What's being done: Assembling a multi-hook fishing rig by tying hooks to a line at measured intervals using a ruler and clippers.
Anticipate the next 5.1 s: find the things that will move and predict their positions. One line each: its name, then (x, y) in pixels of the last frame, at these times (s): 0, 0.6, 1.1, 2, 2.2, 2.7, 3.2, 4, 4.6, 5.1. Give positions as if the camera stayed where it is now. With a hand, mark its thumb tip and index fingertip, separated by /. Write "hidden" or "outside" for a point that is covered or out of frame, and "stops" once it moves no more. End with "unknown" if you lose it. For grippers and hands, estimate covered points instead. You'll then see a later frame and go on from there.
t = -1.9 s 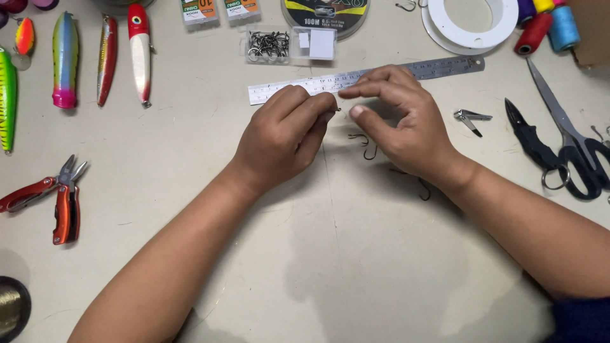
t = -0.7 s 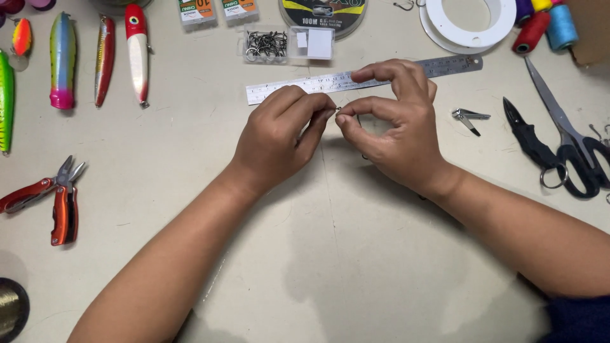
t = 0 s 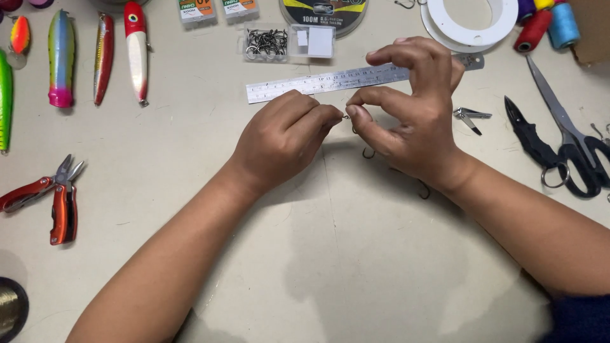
black fishing hook: (344, 117) (338, 114) (329, 100) (335, 105) (337, 108) (345, 117) (339, 110) (334, 102) (337, 105) (347, 114)
clear fishing line with tied hooks: (366, 149) (366, 153) (365, 142) (364, 124) (364, 125) (370, 149) (369, 153) (367, 137) (366, 125) (370, 149)
left hand: (333, 112)/(333, 117) (322, 108)/(328, 117) (317, 102)/(323, 100) (320, 108)/(326, 108) (326, 109)/(326, 109) (329, 112)/(332, 122) (323, 109)/(328, 113) (321, 105)/(329, 103) (324, 107)/(330, 105) (334, 111)/(334, 116)
right hand: (352, 101)/(352, 104) (340, 115)/(343, 115) (339, 117)/(331, 106) (337, 116)/(339, 118) (342, 111)/(344, 117) (348, 104)/(350, 105) (338, 122)/(337, 123) (335, 117)/(334, 104) (342, 116)/(342, 118) (351, 101)/(354, 102)

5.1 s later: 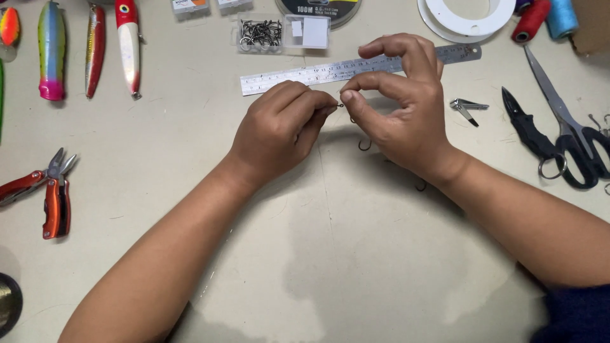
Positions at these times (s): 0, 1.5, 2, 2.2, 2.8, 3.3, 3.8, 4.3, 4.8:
black fishing hook: (339, 105) (324, 90) (328, 96) (330, 98) (337, 108) (328, 98) (323, 90) (329, 93) (333, 102)
clear fishing line with tied hooks: (363, 141) (354, 112) (358, 115) (357, 115) (361, 138) (361, 141) (357, 113) (360, 116) (361, 143)
left hand: (327, 103)/(327, 107) (316, 93)/(321, 92) (316, 96)/(321, 96) (318, 99)/(321, 98) (319, 102)/(325, 107) (315, 96)/(320, 94) (315, 93)/(318, 92) (317, 95)/(320, 93) (324, 101)/(322, 104)
right hand: (343, 92)/(347, 93) (325, 105)/(325, 89) (326, 106)/(329, 108) (332, 101)/(337, 105) (340, 93)/(340, 94) (337, 100)/(334, 98) (328, 103)/(325, 96) (329, 104)/(331, 106) (337, 90)/(340, 93)

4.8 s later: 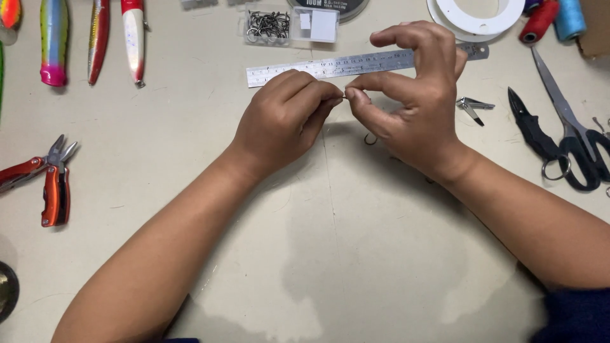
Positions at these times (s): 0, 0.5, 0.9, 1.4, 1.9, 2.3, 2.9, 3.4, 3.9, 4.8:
black fishing hook: (343, 96) (348, 104) (334, 83) (339, 87) (343, 90) (342, 98) (340, 97) (341, 96) (346, 100) (349, 95)
left hand: (334, 95)/(332, 98) (329, 93)/(337, 103) (322, 85)/(327, 84) (331, 89)/(334, 89) (331, 89)/(334, 89) (336, 95)/(333, 98) (332, 93)/(335, 95) (336, 95)/(338, 99) (338, 99)/(340, 108) (339, 100)/(351, 75)
right hand: (348, 84)/(350, 87) (350, 92)/(350, 96) (361, 74)/(355, 70) (335, 93)/(340, 91) (347, 88)/(352, 95) (348, 93)/(351, 95) (347, 93)/(346, 97) (346, 97)/(351, 99) (346, 98)/(355, 103) (361, 90)/(361, 98)

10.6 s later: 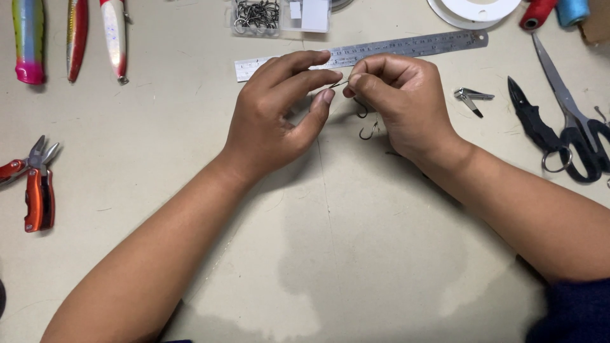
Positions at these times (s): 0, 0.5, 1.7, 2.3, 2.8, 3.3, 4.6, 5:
black fishing hook: (338, 84) (336, 86) (337, 73) (338, 64) (338, 62) (331, 84) (310, 112) (318, 128)
clear fishing line with tied hooks: (368, 130) (367, 129) (356, 129) (354, 130) (355, 124) (355, 144) (313, 128) (314, 109)
left hand: (329, 91)/(336, 76) (331, 93)/(334, 80) (346, 88)/(347, 110) (344, 86)/(350, 106) (328, 86)/(328, 71) (327, 85)/(323, 90) (296, 112)/(309, 112) (307, 126)/(312, 124)
right hand: (354, 77)/(352, 88) (351, 79)/(350, 88) (360, 74)/(351, 79) (365, 68)/(357, 71) (361, 63)/(358, 66) (342, 92)/(340, 88) (327, 107)/(316, 112) (324, 128)/(323, 132)

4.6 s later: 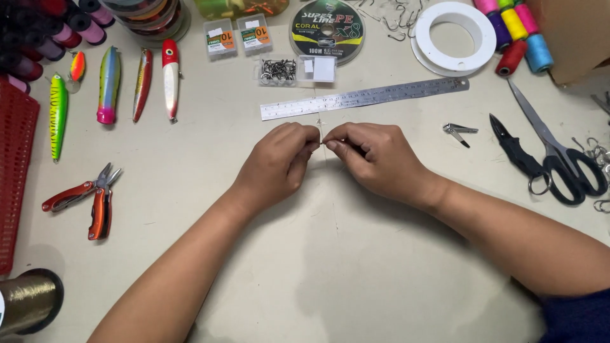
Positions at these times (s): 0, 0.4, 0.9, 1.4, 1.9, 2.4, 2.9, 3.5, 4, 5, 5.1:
black fishing hook: (320, 143) (327, 156) (319, 141) (319, 134) (318, 137) (319, 135) (321, 133) (321, 132) (328, 124) (320, 131) (320, 132)
orange-handled pliers: (94, 194) (94, 194) (94, 194) (94, 194) (94, 194) (94, 194) (100, 197) (141, 179) (294, 151) (298, 158) (297, 158)
clear fishing line with tied hooks: (323, 155) (324, 141) (329, 164) (329, 161) (326, 163) (327, 161) (327, 161) (329, 159) (330, 160) (327, 167) (327, 167)
left hand: (310, 143)/(320, 143) (318, 154)/(322, 152) (298, 131)/(300, 131) (234, 95)/(232, 83) (244, 96)/(244, 85) (171, 73)/(166, 60) (142, 217)/(94, 194) (142, 191)/(142, 168) (303, 152)/(297, 138) (306, 161)/(300, 142) (305, 160)/(299, 142)
right hand: (334, 139)/(325, 143) (332, 155)/(331, 159) (338, 144)/(336, 146) (339, 138)/(334, 137) (337, 139)/(334, 139) (337, 138)/(338, 143) (337, 136)/(338, 140) (338, 136)/(339, 140) (347, 126)/(342, 128) (338, 132)/(335, 133) (338, 133)/(335, 134)

